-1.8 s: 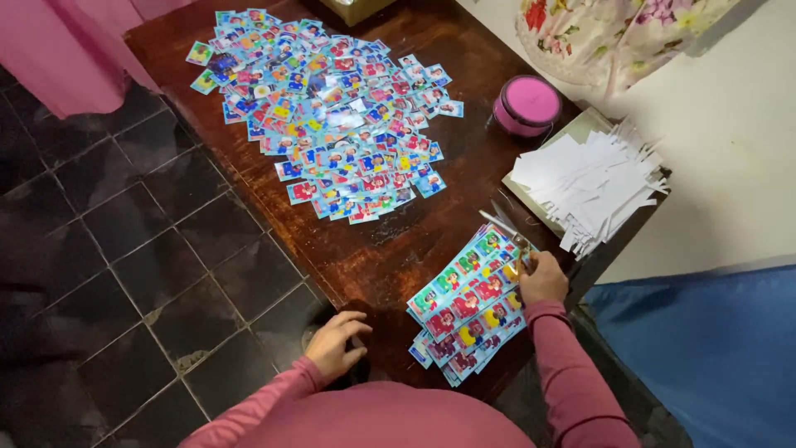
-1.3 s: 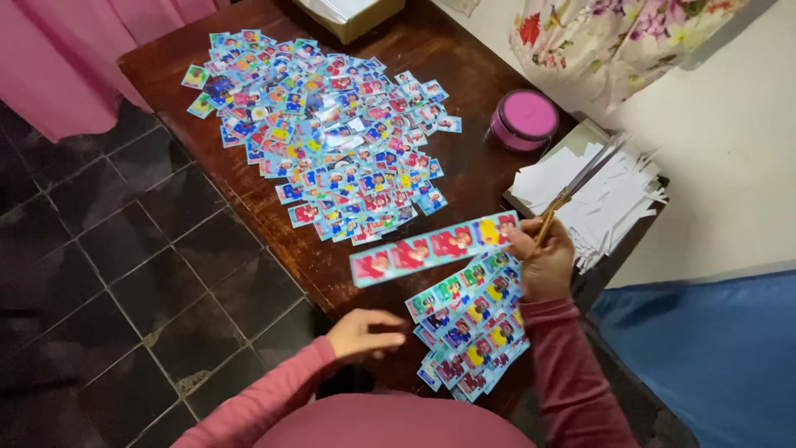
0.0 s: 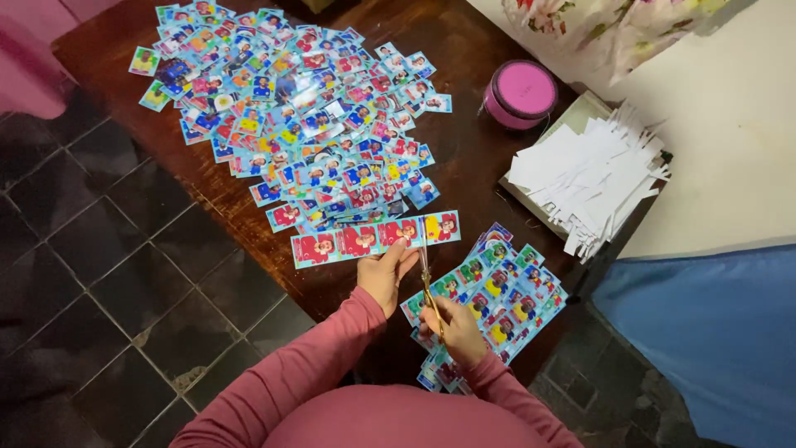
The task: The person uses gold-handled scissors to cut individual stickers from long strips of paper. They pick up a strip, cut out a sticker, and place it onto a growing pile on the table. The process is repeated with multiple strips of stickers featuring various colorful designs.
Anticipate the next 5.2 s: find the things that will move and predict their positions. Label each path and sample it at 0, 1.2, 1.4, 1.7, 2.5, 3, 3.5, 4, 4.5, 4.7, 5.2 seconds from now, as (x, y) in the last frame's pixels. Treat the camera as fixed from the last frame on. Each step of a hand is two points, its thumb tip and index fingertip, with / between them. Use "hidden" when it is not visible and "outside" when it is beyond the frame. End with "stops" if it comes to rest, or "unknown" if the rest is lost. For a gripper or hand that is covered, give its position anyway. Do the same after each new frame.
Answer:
gold-handled scissors: (427, 277) (427, 276) (427, 275) (427, 276) (425, 273) (433, 266) (432, 272) (436, 283) (439, 283) (444, 284) (473, 228)
sticker strip with red-shirted players: (376, 239) (378, 240) (378, 240) (378, 241) (377, 240) (372, 233) (390, 264) stops
yellow-shirted player sticker: hidden hidden hidden hidden hidden (445, 224) (445, 224) (442, 244) (446, 242) (451, 225) (428, 278)
left hand: (401, 241)/(404, 236) (402, 244)/(409, 246) (402, 244)/(409, 246) (402, 243)/(409, 244) (402, 243)/(407, 243) (372, 238)/(377, 236) (406, 273)/(404, 282) (436, 233)/(442, 225) (439, 231)/(445, 226) (440, 221)/(446, 216) (431, 266)/(438, 242)
right hand: (426, 309)/(423, 317) (425, 308)/(423, 315) (426, 307)/(423, 315) (424, 307)/(423, 314) (424, 310)/(424, 316) (431, 296)/(434, 305) (431, 305)/(436, 316) (438, 316)/(444, 323) (439, 317)/(445, 325) (443, 317)/(448, 324) (448, 271)/(456, 263)

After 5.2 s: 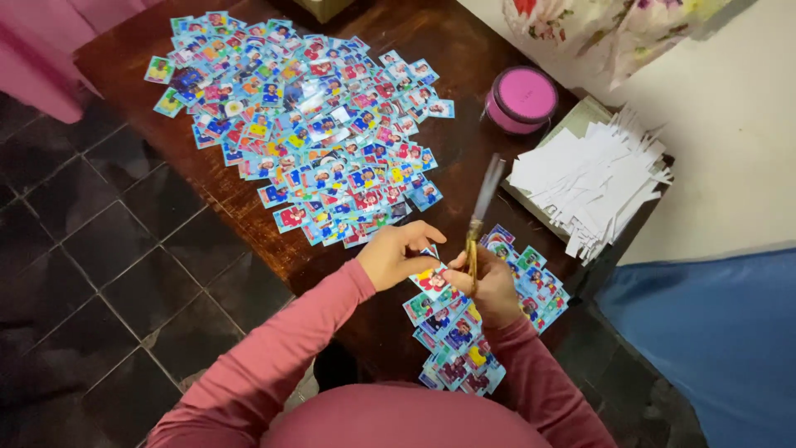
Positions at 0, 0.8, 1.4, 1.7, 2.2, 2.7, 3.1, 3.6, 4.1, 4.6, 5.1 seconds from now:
gold-handled scissors: (475, 230) (434, 288) (433, 287) (433, 287) (433, 288) (433, 288) (432, 289) (433, 287) (435, 286) (486, 281) (502, 300)
yellow-shirted player sticker: (430, 277) (403, 245) (401, 244) (401, 244) (402, 244) (401, 243) (398, 245) (399, 245) (402, 245) (402, 239) (378, 222)
left hand: (434, 266)/(440, 242) (405, 239)/(400, 241) (401, 241)/(388, 247) (402, 241)/(389, 247) (401, 242)/(392, 246) (401, 242)/(394, 243) (400, 241)/(388, 246) (400, 242)/(396, 242) (401, 243)/(397, 244) (397, 239)/(396, 239) (371, 217)/(371, 218)
right hand: (450, 272)/(458, 264) (435, 343)/(438, 341) (435, 343)/(436, 342) (435, 344)/(437, 342) (433, 343)/(437, 342) (435, 343)/(437, 343) (436, 344)/(440, 345) (436, 340)/(439, 342) (434, 340)/(442, 343) (475, 311)/(474, 317) (494, 324)/(491, 332)

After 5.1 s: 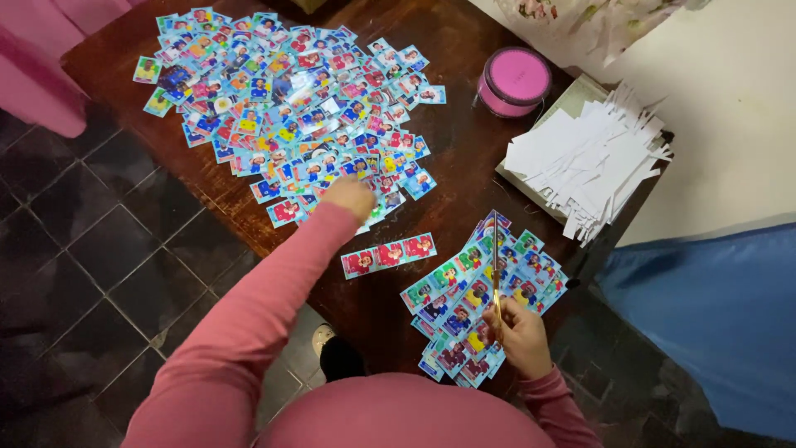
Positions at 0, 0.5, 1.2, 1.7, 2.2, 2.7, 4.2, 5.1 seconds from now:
gold-handled scissors: (496, 286) (500, 291) (496, 279) (552, 290) (571, 301) (544, 304) (434, 186) (401, 267)
sticker strip with red-shirted players: (388, 255) (388, 255) (388, 255) (388, 255) (388, 255) (388, 255) (371, 239) (374, 233)
yellow-shirted player sticker: (371, 214) (396, 201) stops
left hand: (363, 209)/(363, 210) (390, 216)/(390, 214) (383, 240)/(383, 238) (487, 195)/(485, 194) (515, 176)/(520, 174) (389, 235)/(379, 216) (359, 261)/(364, 251) (369, 241)/(373, 233)
right hand: (489, 311)/(486, 319) (491, 314)/(490, 322) (488, 308)/(486, 316) (536, 316)/(533, 326) (552, 331)/(550, 340) (534, 323)/(531, 332) (414, 230)/(424, 224) (403, 298)/(402, 301)

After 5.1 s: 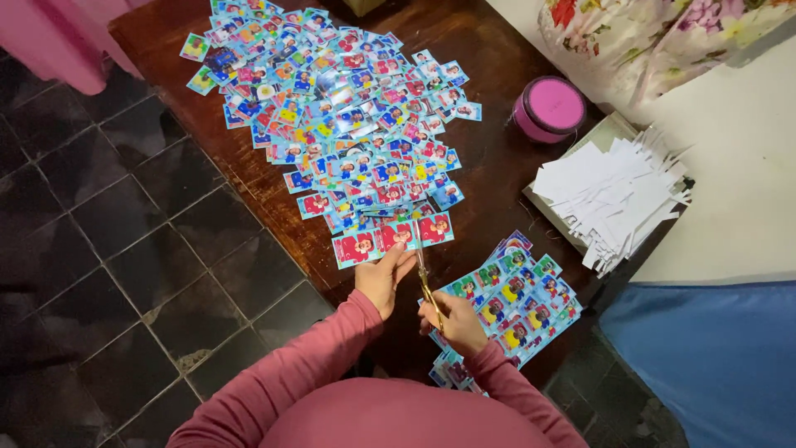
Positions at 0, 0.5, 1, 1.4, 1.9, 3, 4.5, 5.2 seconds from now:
left hand: (399, 247)/(402, 240) (400, 248)/(403, 241) (400, 249)/(403, 245) (400, 250)/(405, 247) (400, 250)/(404, 246) (387, 252)/(392, 242) (389, 253)/(394, 247) (388, 277)/(382, 273)
right hand: (423, 307)/(421, 310) (426, 307)/(424, 314) (425, 309)/(423, 313) (425, 311)/(424, 318) (424, 311)/(426, 319) (421, 313)/(421, 320) (419, 318)/(424, 327) (422, 303)/(430, 314)

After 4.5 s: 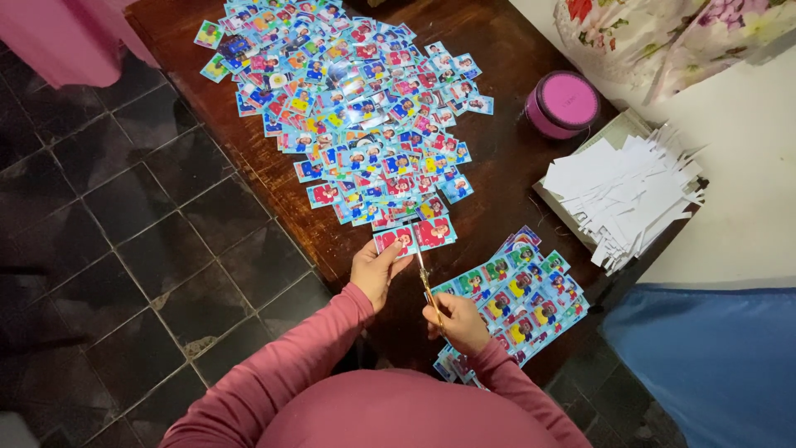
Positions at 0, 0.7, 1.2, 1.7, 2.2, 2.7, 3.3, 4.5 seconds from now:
gold-handled scissors: (424, 276) (429, 268) (435, 272) (521, 296) (526, 291) (467, 280) (519, 223) (468, 266)
sticker strip with green-shirted players: (483, 276) (483, 276) (483, 276) (482, 284) (455, 259) (389, 220) (398, 254) (424, 198)
left hand: (397, 243)/(402, 237) (394, 268)/(389, 264) (401, 287)/(405, 264) (441, 316)/(437, 283) (402, 265)/(399, 261) (318, 234)/(320, 230) (347, 275)/(354, 247) (424, 242)/(422, 244)
right hand: (425, 309)/(430, 318) (428, 295)/(436, 306) (426, 301)/(447, 302) (509, 306)/(509, 320) (513, 309)/(511, 316) (448, 325)/(454, 322) (479, 257)/(483, 249) (455, 307)/(458, 303)

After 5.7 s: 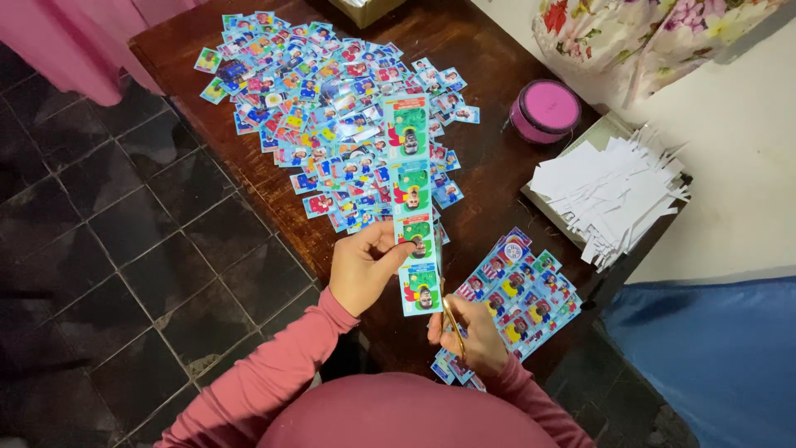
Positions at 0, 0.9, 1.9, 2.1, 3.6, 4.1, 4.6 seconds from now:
sticker strip with green-shirted players: (413, 208) (409, 206) (406, 217) (407, 227) (422, 251) stops
left hand: (409, 248)/(410, 232) (408, 248)/(409, 230) (396, 238)/(394, 206) (398, 247)/(398, 216) (410, 266)/(414, 231) (411, 270)/(415, 234) (412, 272)/(416, 237)
right hand: (434, 338)/(437, 330) (437, 331)/(438, 332) (433, 332)/(435, 331) (434, 333)/(429, 328) (426, 320)/(434, 315) (431, 321)/(432, 311) (431, 316)/(424, 308)

